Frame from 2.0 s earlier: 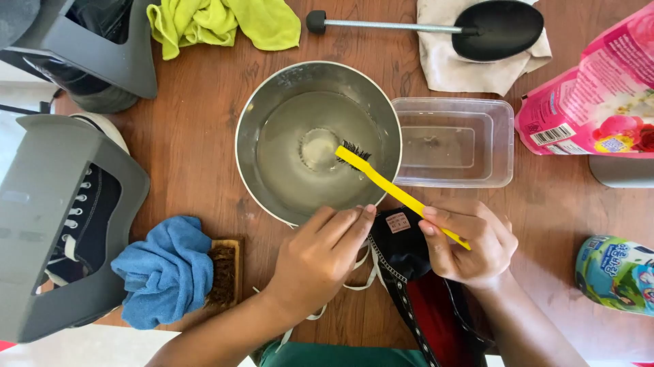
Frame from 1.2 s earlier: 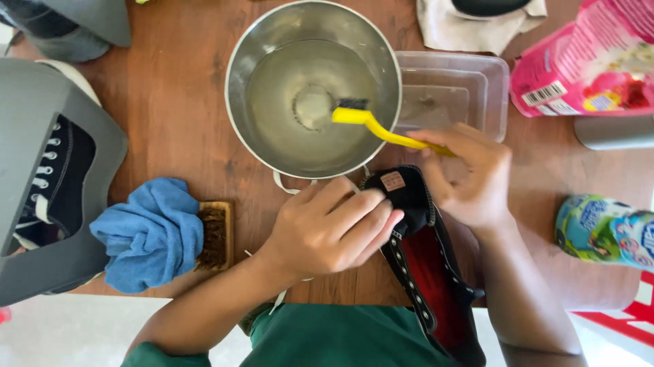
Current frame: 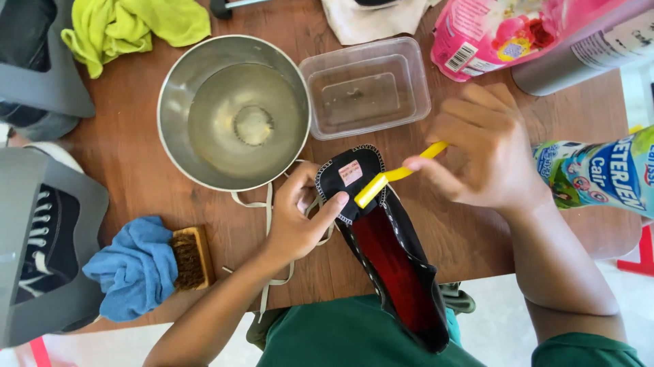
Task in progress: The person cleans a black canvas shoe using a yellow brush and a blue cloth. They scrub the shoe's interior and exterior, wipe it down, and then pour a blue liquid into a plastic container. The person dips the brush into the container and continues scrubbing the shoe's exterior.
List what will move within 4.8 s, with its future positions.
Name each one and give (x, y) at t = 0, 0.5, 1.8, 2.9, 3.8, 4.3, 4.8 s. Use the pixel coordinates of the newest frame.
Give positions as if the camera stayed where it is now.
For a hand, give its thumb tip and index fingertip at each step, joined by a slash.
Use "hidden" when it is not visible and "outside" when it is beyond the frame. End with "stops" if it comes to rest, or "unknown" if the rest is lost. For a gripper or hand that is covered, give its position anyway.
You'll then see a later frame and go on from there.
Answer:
yellow cleaning brush: (409, 168) (406, 165) (409, 180) (406, 155) (381, 188) (401, 161) (404, 166)
left hand: (343, 193)/(333, 189) (329, 178)/(339, 153) (360, 153)/(398, 138) (344, 157)/(382, 134) (291, 165)/(376, 165) (302, 169)/(389, 147) (349, 157)/(379, 160)
right hand: (402, 160)/(442, 154) (381, 164)/(439, 145) (408, 155)/(430, 176) (425, 116)/(448, 145) (380, 162)/(396, 178) (422, 126)/(433, 152) (421, 132)/(438, 167)

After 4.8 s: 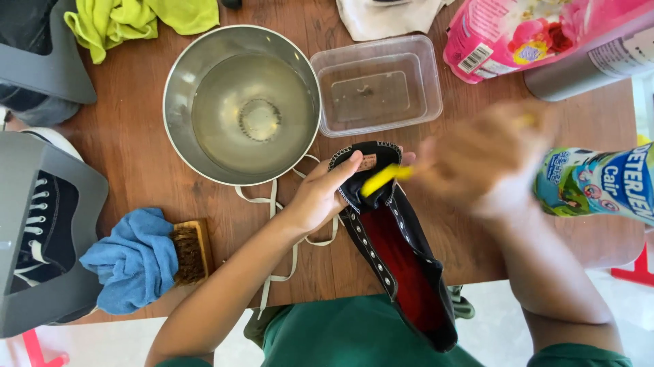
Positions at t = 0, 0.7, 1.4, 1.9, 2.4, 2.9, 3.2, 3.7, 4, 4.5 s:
yellow cleaning brush: (414, 168) (403, 178) (422, 153) (403, 178) (409, 193) (408, 183) (407, 202) (409, 177) (426, 167) (411, 193)
left hand: (357, 156)/(387, 160) (352, 159)/(380, 158) (349, 160)/(385, 180) (343, 164)/(369, 161) (374, 169)/(402, 151) (368, 163)/(362, 177) (362, 163)/(376, 160) (349, 156)/(360, 151) (373, 170)/(374, 155) (360, 161)/(362, 169)
right hand: (434, 134)/(449, 171) (418, 144)/(438, 171) (452, 120)/(462, 153) (418, 144)/(430, 172) (408, 163)/(432, 187) (407, 162)/(434, 184) (398, 186)/(426, 200) (412, 154)/(433, 175) (434, 137)/(453, 163) (414, 177)/(437, 201)

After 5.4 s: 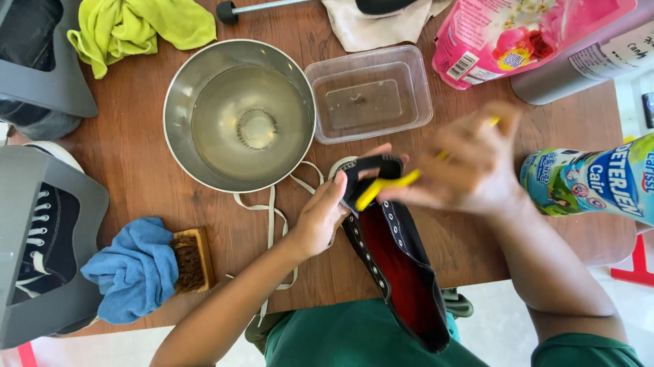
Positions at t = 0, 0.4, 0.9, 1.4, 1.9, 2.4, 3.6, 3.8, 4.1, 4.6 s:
yellow cleaning brush: (414, 176) (427, 162) (392, 187) (410, 186) (440, 149) (405, 192) (450, 185) (438, 202) (425, 211) (425, 211)
blue cloth: (133, 269) (133, 269) (133, 269) (133, 269) (133, 269) (133, 269) (133, 269) (133, 269) (133, 269) (158, 285)
left hand: (341, 175)/(386, 159) (345, 167)/(382, 142) (320, 170)/(358, 160) (352, 165)/(384, 155) (343, 165)/(368, 166) (345, 169)/(374, 163) (370, 247)/(347, 173) (332, 275)/(332, 235) (193, 326)/(207, 303) (94, 361)/(84, 356)
right hand: (375, 197)/(428, 174) (377, 165)/(441, 162) (348, 198)/(400, 182) (376, 194)/(415, 180) (395, 147)/(436, 141) (369, 200)/(415, 189) (476, 210)/(464, 196) (449, 224)/(441, 201) (371, 268)/(373, 250) outside/(220, 343)

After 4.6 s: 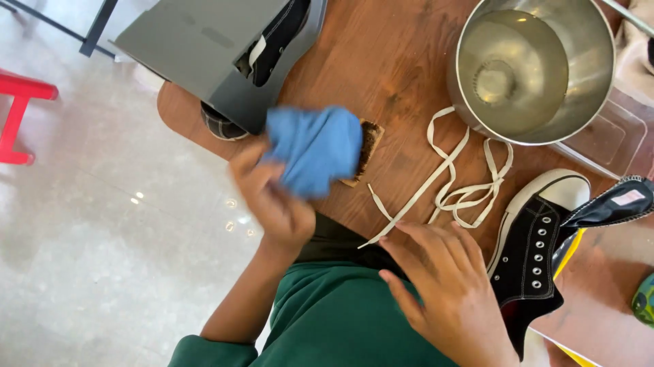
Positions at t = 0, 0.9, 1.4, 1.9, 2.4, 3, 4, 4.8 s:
unlaced black canvas shoe with red lining: (536, 255) (536, 255) (535, 269) (540, 270) (524, 268) (526, 267) (544, 277) (531, 274)
blue cloth: (312, 150) outside (572, 204) (549, 233) (560, 210) (562, 209) (568, 231) (560, 222)
left hand: (279, 178)/(280, 167) (619, 250)/(608, 191) (582, 194)/(585, 200) (587, 186)/(601, 203) (565, 184)/(572, 205) (563, 187)/(579, 192) (600, 200)/(595, 195) (579, 190)/(569, 195)
right hand: (385, 268)/(386, 242) outside (630, 220)/outside (603, 254)/(603, 245) (613, 223)/(619, 210) (615, 223)/(624, 212) (644, 239)/(637, 226) (618, 222)/(621, 210)

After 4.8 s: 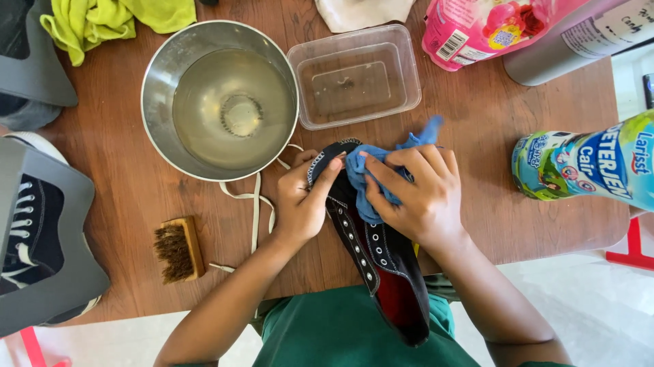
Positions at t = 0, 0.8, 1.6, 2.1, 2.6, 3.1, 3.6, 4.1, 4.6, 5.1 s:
blue cloth: (382, 175) (391, 170) (386, 173) (392, 195) (398, 193) (402, 183) (389, 173) (412, 178) (376, 170) (348, 159)
left hand: (339, 162)/(345, 165) (338, 159)/(348, 159) (335, 160)/(346, 165) (348, 176)/(356, 164) (347, 205)/(359, 162) (361, 197)/(362, 160) (341, 164)/(360, 148) (333, 161)/(360, 149) (320, 152)/(356, 171) (321, 172)/(369, 144)
right hand: (375, 171)/(367, 163) (371, 187)/(370, 183) (365, 190)/(370, 187) (366, 221)/(383, 208) (376, 217)/(387, 202) (385, 219)/(405, 180) (383, 183)/(374, 182) (407, 180)/(403, 179) (369, 200)/(353, 199) (336, 196)/(314, 188)

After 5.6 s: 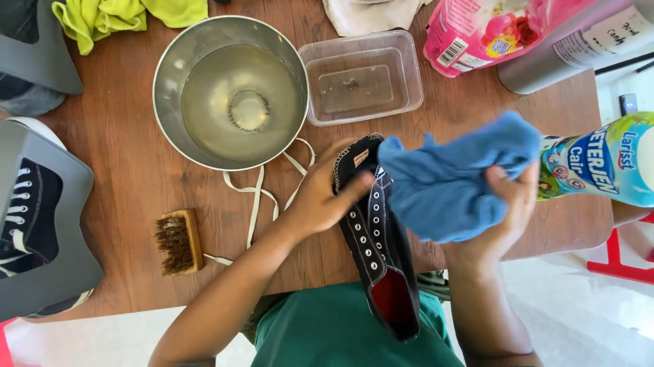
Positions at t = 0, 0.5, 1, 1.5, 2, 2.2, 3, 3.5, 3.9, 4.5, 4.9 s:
unlaced black canvas shoe with red lining: (376, 238) (372, 238) (373, 239) (372, 238) (372, 236) (372, 233) (373, 233) (371, 229) (363, 233) (367, 236) (365, 241)
blue cloth: (455, 181) (406, 216) (388, 215) (368, 207) (364, 205) (403, 226) (436, 228) (398, 219) (390, 222) (399, 235) (423, 274)
left hand: (373, 184)/(372, 144) (353, 151)/(380, 157) (350, 142)/(379, 147) (352, 143)/(379, 139) (347, 144)/(374, 134) (346, 149)/(357, 125) (366, 274)/(359, 244) (366, 250)/(374, 230) (361, 247)/(368, 240) (360, 247)/(362, 243) (359, 250)/(362, 244)
right hand: (482, 173)/(491, 153) (424, 207)/(412, 199) (411, 208)/(389, 198) (388, 224)/(369, 192) (361, 226)/(352, 186) (395, 224)/(387, 208) (448, 211)/(443, 198) (395, 210)/(390, 190) (396, 217)/(385, 201) (398, 221)/(388, 204) (415, 257)/(399, 247)

